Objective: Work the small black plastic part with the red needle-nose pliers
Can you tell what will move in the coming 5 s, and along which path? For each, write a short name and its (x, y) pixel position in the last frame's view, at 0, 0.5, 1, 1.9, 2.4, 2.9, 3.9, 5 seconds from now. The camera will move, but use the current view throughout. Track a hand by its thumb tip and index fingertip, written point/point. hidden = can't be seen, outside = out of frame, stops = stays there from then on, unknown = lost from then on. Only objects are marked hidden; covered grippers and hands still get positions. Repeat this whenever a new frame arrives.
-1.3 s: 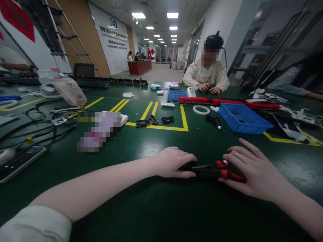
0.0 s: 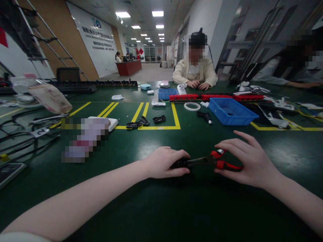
red-handled needle-nose pliers: (215, 160) (212, 163) (212, 163) stops
right hand: (216, 165)/(216, 149) (214, 170)/(213, 154) (215, 168)/(215, 153) (213, 169)/(213, 152) (213, 169)/(214, 154) (213, 172)/(213, 157) stops

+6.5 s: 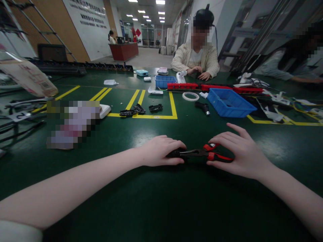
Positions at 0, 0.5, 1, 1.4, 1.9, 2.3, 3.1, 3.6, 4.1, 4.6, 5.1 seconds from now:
red-handled needle-nose pliers: (207, 153) (209, 150) (209, 154) (209, 153) (208, 154) (206, 154) (205, 156) stops
right hand: (208, 160)/(209, 145) (210, 158)/(211, 142) (211, 164)/(210, 146) (211, 162)/(210, 145) (209, 164)/(209, 147) (209, 163)/(208, 147) (206, 164)/(207, 149) (205, 162)/(207, 149) (203, 162)/(204, 148) stops

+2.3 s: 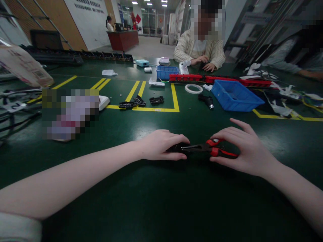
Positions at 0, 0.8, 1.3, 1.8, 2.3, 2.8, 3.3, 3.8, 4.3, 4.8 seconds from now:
red-handled needle-nose pliers: (209, 149) (208, 150) (207, 150) (204, 149) (203, 148) (206, 148) (203, 150) (204, 148) (210, 138) (210, 134)
right hand: (212, 158)/(212, 142) (209, 158)/(211, 144) (208, 157)/(210, 143) (206, 156)/(207, 142) (205, 156)/(204, 144) (207, 156)/(205, 145) (204, 158)/(203, 146) (207, 155)/(205, 140) (215, 144)/(208, 130) (219, 137)/(213, 133)

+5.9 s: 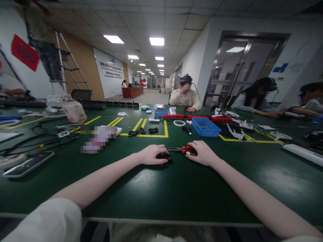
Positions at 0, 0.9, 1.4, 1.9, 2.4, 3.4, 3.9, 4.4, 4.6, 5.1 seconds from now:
red-handled needle-nose pliers: (182, 150) (183, 154) stops
right hand: (186, 155)/(187, 147) (187, 159)/(187, 150) (188, 160)/(187, 152) (187, 159)/(187, 152) (187, 159)/(187, 153) (187, 161)/(186, 153) (185, 162)/(185, 155) (186, 162)/(186, 156) (186, 162)/(185, 155) (186, 160)/(185, 151)

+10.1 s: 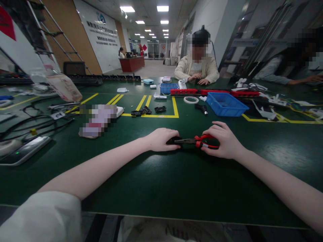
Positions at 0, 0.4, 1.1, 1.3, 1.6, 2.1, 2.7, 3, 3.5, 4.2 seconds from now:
red-handled needle-nose pliers: (196, 141) (198, 141) (197, 138) (196, 140) (198, 141) (201, 143) (201, 144) (201, 144) (201, 143) (203, 142)

